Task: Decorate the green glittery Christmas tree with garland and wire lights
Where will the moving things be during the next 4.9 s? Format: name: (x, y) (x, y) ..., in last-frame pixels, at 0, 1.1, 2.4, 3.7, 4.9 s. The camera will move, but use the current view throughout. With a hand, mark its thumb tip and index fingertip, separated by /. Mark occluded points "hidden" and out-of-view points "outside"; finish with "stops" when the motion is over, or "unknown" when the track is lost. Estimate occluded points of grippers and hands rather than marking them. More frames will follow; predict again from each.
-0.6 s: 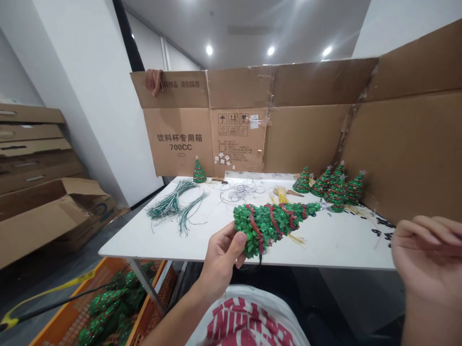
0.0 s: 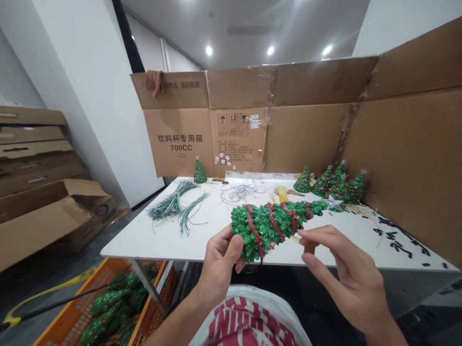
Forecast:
green glittery Christmas tree with red garland: (270, 226) (269, 226) (268, 226) (284, 235) (269, 257)
left hand: (241, 235)/(254, 237) (244, 243)/(257, 238) (245, 240)/(257, 235) (242, 228)/(248, 252) (255, 255)/(263, 247)
right hand: (304, 253)/(298, 236) (298, 256)/(292, 235) (296, 251)/(290, 232) (290, 250)/(289, 231) (271, 266)/(269, 236)

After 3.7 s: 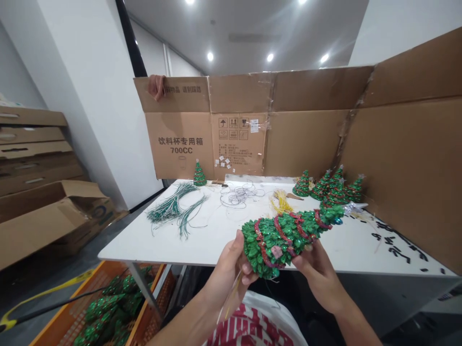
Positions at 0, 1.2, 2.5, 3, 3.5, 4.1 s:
green glittery Christmas tree with red garland: (284, 238) (270, 260) (272, 257) (272, 256) (274, 257) (272, 273)
left hand: (243, 231)/(249, 255) (257, 258)/(264, 250) (243, 251)/(239, 248) (258, 261)/(270, 246) (258, 261)/(267, 249) (260, 274)/(269, 269)
right hand: (290, 253)/(289, 234) (271, 270)/(270, 240) (282, 255)/(272, 231) (281, 258)/(273, 230) (282, 257)/(274, 230) (290, 274)/(274, 237)

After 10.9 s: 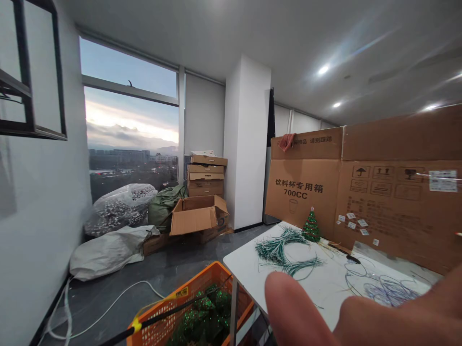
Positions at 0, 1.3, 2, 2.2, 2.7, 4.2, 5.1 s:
green glittery Christmas tree with red garland: hidden outside outside hidden hidden outside (359, 293)

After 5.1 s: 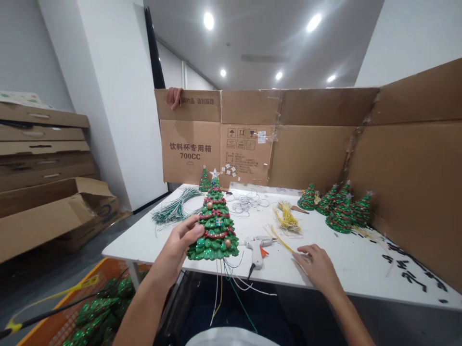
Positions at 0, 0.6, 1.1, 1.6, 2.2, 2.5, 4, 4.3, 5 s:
green glittery Christmas tree with red garland: (214, 225) (218, 226) (221, 229) (223, 231) (226, 232) (228, 232) (236, 236) stops
left hand: (205, 222)/(209, 214) (210, 227)/(214, 217) (213, 229)/(215, 224) (216, 231)/(217, 225) (218, 234)/(219, 226) (221, 234)/(220, 226) (230, 236)/(229, 226) (232, 237)/(230, 228) (236, 238)/(232, 229)
right hand: (298, 251)/(298, 253) (299, 253)/(304, 254) (306, 247)/(305, 252) (321, 240)/(320, 242) (305, 255)/(305, 256) (301, 253)/(303, 246) (300, 252)/(303, 244) (300, 252)/(303, 243) (304, 245)/(308, 238)

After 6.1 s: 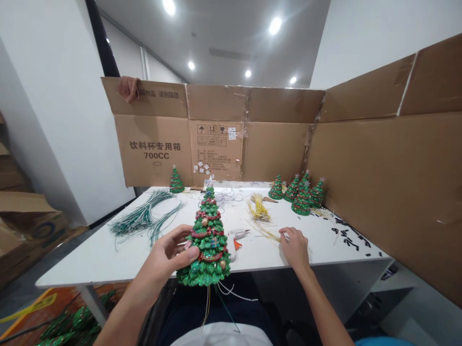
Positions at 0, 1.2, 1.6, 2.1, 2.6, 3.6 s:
green glittery Christmas tree with red garland: (206, 242) (209, 244) (219, 250) (237, 262) (242, 263) (222, 245)
thin yellow wire light: hidden (341, 226) (314, 215) (269, 242) (264, 240) (272, 247)
left hand: (200, 244)/(200, 232) (204, 245)/(201, 236) (214, 253)/(212, 243) (235, 278)/(228, 250) (241, 278)/(231, 246) (205, 241)/(223, 228)

